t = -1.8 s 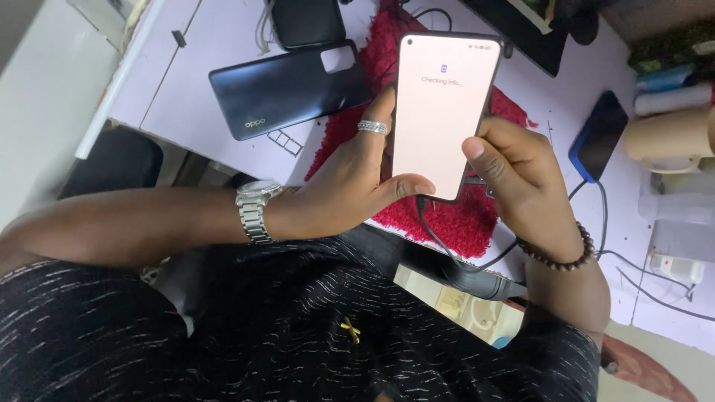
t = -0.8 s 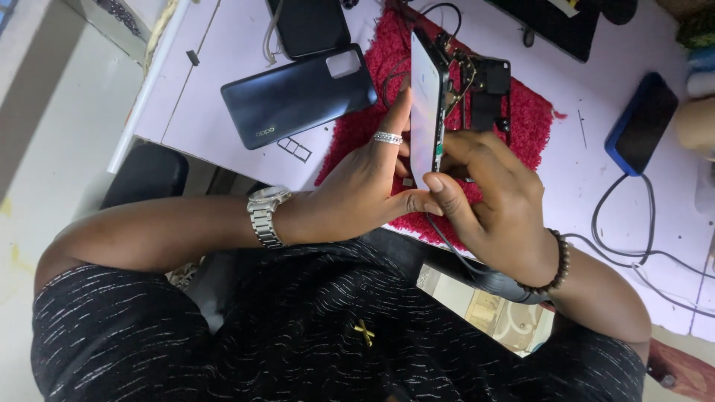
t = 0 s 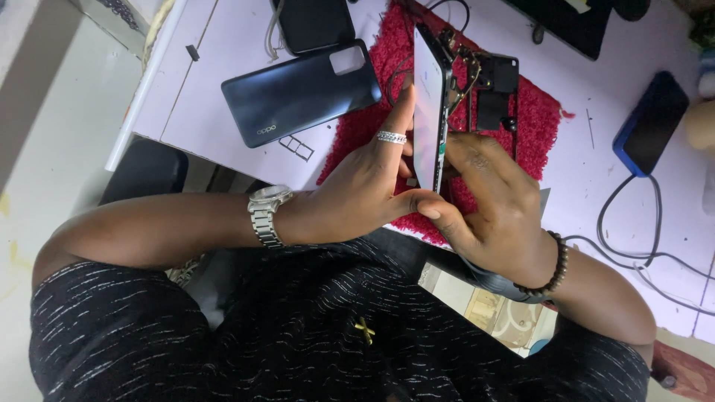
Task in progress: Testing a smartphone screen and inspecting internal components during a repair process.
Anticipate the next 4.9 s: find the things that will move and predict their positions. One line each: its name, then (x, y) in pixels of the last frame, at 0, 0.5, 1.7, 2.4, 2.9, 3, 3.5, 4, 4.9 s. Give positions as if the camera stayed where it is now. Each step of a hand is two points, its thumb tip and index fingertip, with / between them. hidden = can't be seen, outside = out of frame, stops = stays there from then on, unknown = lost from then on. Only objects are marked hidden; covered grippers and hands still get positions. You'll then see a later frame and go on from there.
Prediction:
opened smartphone with lit screen: (431, 107) (432, 111) (448, 121) (448, 123) (448, 121) (450, 121) (452, 120) (448, 116) (440, 97)
left hand: (439, 205)/(408, 95) (441, 208)/(410, 94) (449, 228)/(423, 100) (449, 229)/(424, 100) (448, 229)/(422, 98) (448, 226)/(422, 98) (451, 229)/(422, 97) (451, 221)/(418, 95) (444, 202)/(390, 77)
right hand: (425, 207)/(445, 144) (437, 189)/(443, 148) (463, 174)/(471, 166) (462, 176)/(474, 168) (463, 173)/(476, 168) (465, 170)/(477, 165) (465, 172)/(480, 175) (462, 164)/(477, 166) (460, 142)/(453, 137)

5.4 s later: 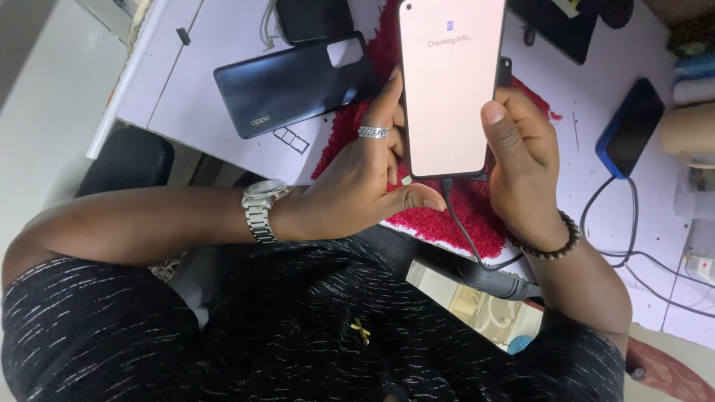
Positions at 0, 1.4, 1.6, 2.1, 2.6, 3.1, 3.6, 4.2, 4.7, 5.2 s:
opened smartphone with lit screen: (449, 85) (439, 95) (434, 100) (426, 106) (411, 115) (417, 117) (457, 122) (454, 124) (444, 122) (439, 134)
left hand: (440, 204)/(393, 73) (437, 200)/(391, 77) (431, 199)/(393, 81) (421, 195)/(397, 84) (414, 169)/(409, 91) (406, 157)/(444, 130) (430, 177)/(445, 114) (453, 211)/(426, 89) (453, 211)/(413, 95) (445, 221)/(421, 100)
right hand: (493, 103)/(486, 135) (478, 138)/(450, 126) (464, 159)/(445, 124) (430, 190)/(431, 128) (424, 185)/(430, 119) (420, 189)/(426, 144) (511, 88)/(516, 77) (532, 127)/(528, 132) (494, 150)/(505, 136) (489, 149)/(503, 146)

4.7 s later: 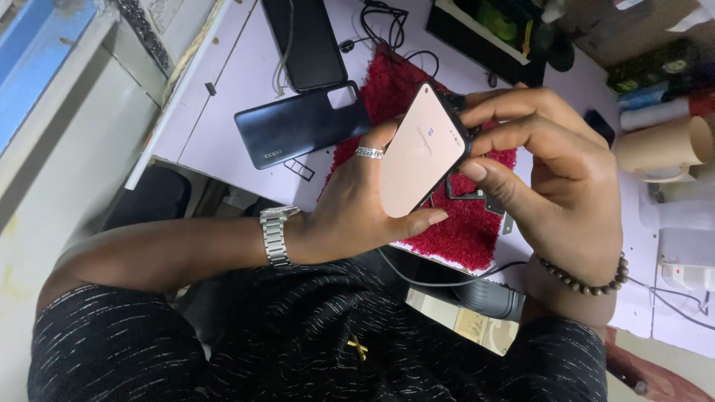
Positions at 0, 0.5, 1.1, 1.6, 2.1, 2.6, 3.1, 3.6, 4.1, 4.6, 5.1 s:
opened smartphone with lit screen: (423, 147) (421, 156) (421, 159) (422, 154) (419, 158) (420, 161) (420, 162) (418, 162) (419, 162) (396, 161) (395, 153)
small silver square phone component: hidden hidden hidden hidden hidden hidden hidden (452, 166) (518, 152) (509, 139) (503, 114)
left hand: (438, 220)/(398, 129) (432, 229)/(404, 133) (433, 230)/(405, 135) (440, 223)/(401, 141) (432, 223)/(399, 143) (430, 227)/(404, 145) (431, 227)/(402, 144) (429, 226)/(404, 143) (425, 227)/(412, 149) (409, 199)/(412, 146) (410, 196)/(410, 139)
right hand: (462, 164)/(468, 153) (458, 163)/(467, 159) (457, 165)/(466, 162) (467, 150)/(474, 156) (460, 158)/(472, 166) (458, 167)/(467, 180) (460, 170)/(466, 184) (463, 174)/(462, 188) (528, 162)/(539, 165) (517, 133)/(533, 143) (498, 108)/(493, 111)

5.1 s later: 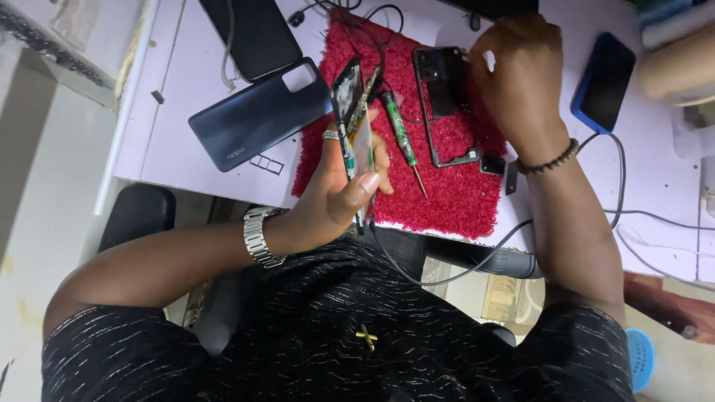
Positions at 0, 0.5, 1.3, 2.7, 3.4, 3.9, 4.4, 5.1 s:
opened smartphone with lit screen: (356, 132) (361, 133) (361, 126) (363, 113) (364, 102) (364, 91) (366, 98) (376, 105)
left hand: (377, 178)/(375, 112) (383, 180)/(380, 118) (386, 195)/(357, 115) (333, 164)/(334, 96) (333, 160)/(326, 91) (351, 155)/(320, 89) (357, 156)/(324, 91) (352, 153)/(335, 88)
right hand: (482, 55)/(476, 59) (498, 35)/(484, 35) (418, 228)/(403, 157) (403, 195)/(427, 188) (416, 177)/(440, 175) (423, 157)/(439, 164) (431, 145)/(436, 162) (432, 150)/(437, 159)

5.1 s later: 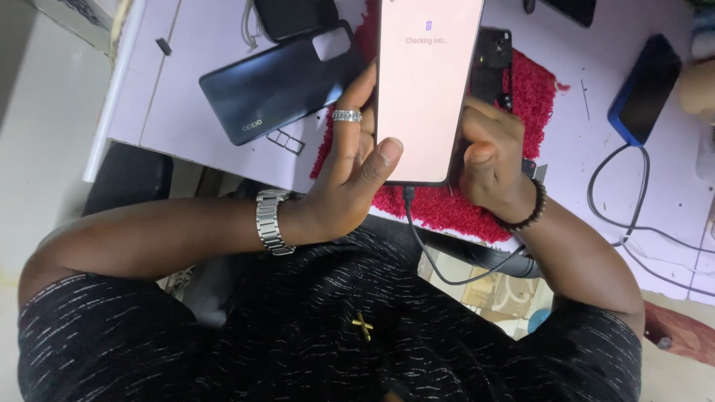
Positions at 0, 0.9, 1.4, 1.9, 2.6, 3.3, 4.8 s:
left hand: (395, 145)/(378, 62) (388, 148)/(377, 61) (389, 148)/(376, 62) (395, 147)/(375, 63) (408, 156)/(379, 68) stops
right hand: (485, 152)/(475, 157) (452, 215)/(444, 128) (453, 214)/(461, 125) (458, 207)/(452, 108) (451, 208)/(459, 115) (446, 201)/(453, 116) (427, 194)/(439, 115)

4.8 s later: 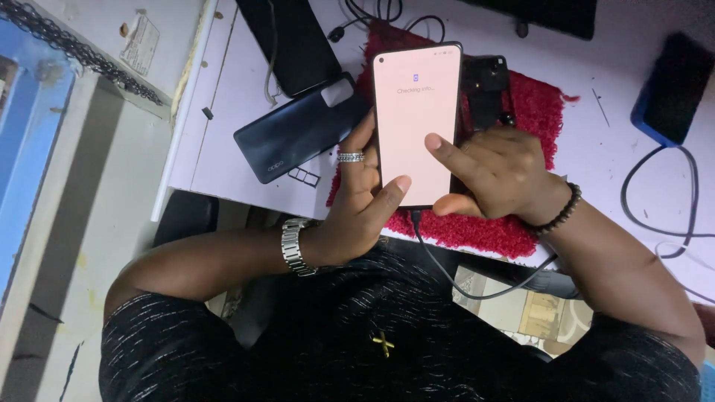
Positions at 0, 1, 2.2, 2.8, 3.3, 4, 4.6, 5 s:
opened smartphone with lit screen: (417, 123) (417, 125) (419, 128) (419, 130) (421, 131) (422, 132) (423, 134) (426, 137)
right hand: (434, 213)/(433, 141) (431, 209)/(432, 138) (428, 208)/(436, 142) (430, 205)/(429, 138) (432, 208)/(434, 138) (433, 207)/(429, 137) (433, 208)/(425, 153) (438, 213)/(426, 159)

